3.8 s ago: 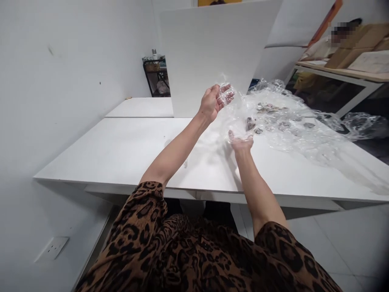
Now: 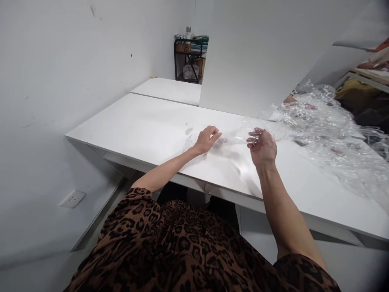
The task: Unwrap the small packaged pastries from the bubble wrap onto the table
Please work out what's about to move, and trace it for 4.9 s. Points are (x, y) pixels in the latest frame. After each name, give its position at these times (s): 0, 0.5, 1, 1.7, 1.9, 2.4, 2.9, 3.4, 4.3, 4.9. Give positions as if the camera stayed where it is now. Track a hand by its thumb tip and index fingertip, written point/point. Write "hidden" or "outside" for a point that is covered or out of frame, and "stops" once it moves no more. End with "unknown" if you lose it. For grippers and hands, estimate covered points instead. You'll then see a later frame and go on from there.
clear plastic wrap: (234, 138) (238, 142) (238, 140) (220, 163) (222, 161) (218, 161) (222, 156) (217, 166) (234, 160) (242, 162)
round purple pastry: hidden (232, 151) (222, 135) (220, 138) (219, 139) (220, 150) (225, 143) (225, 143) (227, 142) (224, 145)
left hand: (221, 132)/(216, 136) (229, 157)/(233, 144) (212, 133)/(216, 128) (210, 137)/(212, 134) (213, 136)/(208, 137) (216, 147)/(216, 148) (217, 140)/(214, 147) unknown
right hand: (262, 128)/(257, 130) (262, 126)/(255, 126) (275, 144)/(270, 141) (218, 148)/(222, 148) (223, 148)/(224, 151) (227, 145)/(230, 148) (242, 134)/(241, 143) (233, 136)/(234, 141) (235, 127)/(238, 129) (254, 127)/(254, 128)

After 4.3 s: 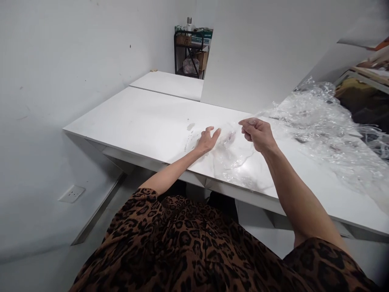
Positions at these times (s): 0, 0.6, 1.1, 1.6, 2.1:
clear plastic wrap: (236, 156) (244, 158) (245, 162) (248, 165) (256, 164)
round purple pastry: (230, 138) (226, 141) (233, 142) (237, 145) (245, 140)
left hand: (221, 129)/(213, 128) (226, 138)/(223, 133) (230, 147)/(232, 141) (238, 149)/(239, 144) (246, 146)/(245, 137)
right hand: (240, 122)/(241, 125) (259, 122)/(259, 124) (259, 136)/(256, 135) (250, 148)/(251, 152) (250, 149)/(254, 147)

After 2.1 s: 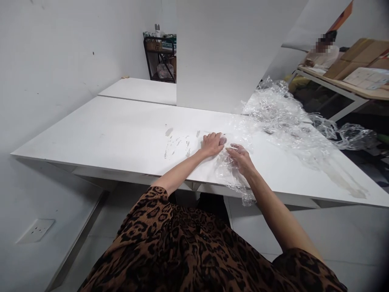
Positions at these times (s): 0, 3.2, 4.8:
round purple pastry: (222, 140) (201, 124) (268, 130)
clear plastic wrap: hidden (171, 94) (186, 109)
left hand: (223, 145)/(222, 136) (208, 124)/(204, 124) (179, 109)/(178, 112)
right hand: (226, 148)/(231, 145) (255, 127)/(260, 131) (236, 132)/(238, 129)

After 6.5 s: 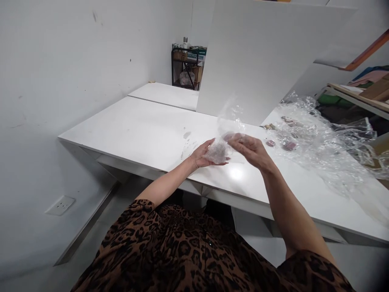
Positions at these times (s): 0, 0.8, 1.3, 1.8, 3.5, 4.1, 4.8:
clear plastic wrap: (224, 140) (214, 142) (221, 153) (226, 133) (246, 145) (230, 99) (183, 123)
left hand: (214, 139)/(225, 145) (211, 135)/(219, 137) unknown
right hand: (232, 144)/(229, 145) (233, 147)/(232, 146) (245, 141)/(241, 146) (232, 97)/(235, 108) (307, 124)/(307, 126) (270, 108)/(270, 116) (199, 145)/(200, 140)

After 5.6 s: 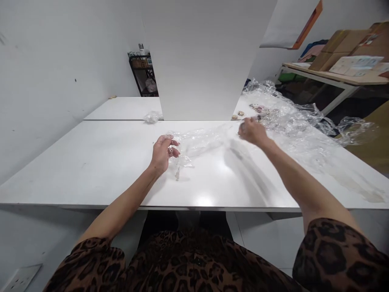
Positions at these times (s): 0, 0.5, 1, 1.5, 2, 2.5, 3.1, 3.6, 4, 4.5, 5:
clear plastic wrap: (191, 144) (216, 153) (253, 136) hidden hidden hidden hidden hidden hidden hidden hidden
pastries in clear plastic wrap: (151, 118) (151, 118) (151, 118) (151, 120) (184, 151) (186, 159) (171, 168) (180, 166) (186, 168) (191, 160) (195, 168)
left hand: (174, 136)/(171, 139) (217, 151)/(214, 149) (163, 132)/(162, 127) (161, 127)/(161, 121) (174, 149)/(174, 147) (186, 161)/(184, 155) (168, 151)/(171, 151) (163, 151)/(168, 156) (177, 152)/(181, 161) (178, 152)/(182, 154) (189, 159)/(184, 156)
right hand: (238, 130)/(241, 124) (217, 157)/(216, 158) unknown

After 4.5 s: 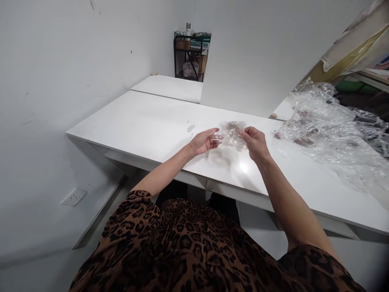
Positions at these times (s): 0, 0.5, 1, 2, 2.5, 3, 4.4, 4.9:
pastries in clear plastic wrap: (231, 136) (232, 144) (219, 145) (228, 163) (254, 168) (240, 160) (228, 167) (236, 163)
left hand: (218, 128)/(221, 131) (227, 136)/(221, 134) (204, 131)/(198, 125) (221, 140)/(223, 136) (228, 136)/(228, 152) (228, 139)/(221, 142) (225, 147)/(226, 152) (226, 131)/(219, 134)
right hand: (236, 130)/(242, 136) (242, 132)/(241, 143) (256, 159)/(263, 165) (236, 138)/(238, 138) (285, 117)/(288, 122) (278, 136)/(281, 142) (248, 156)/(243, 158) (274, 154)/(268, 158)

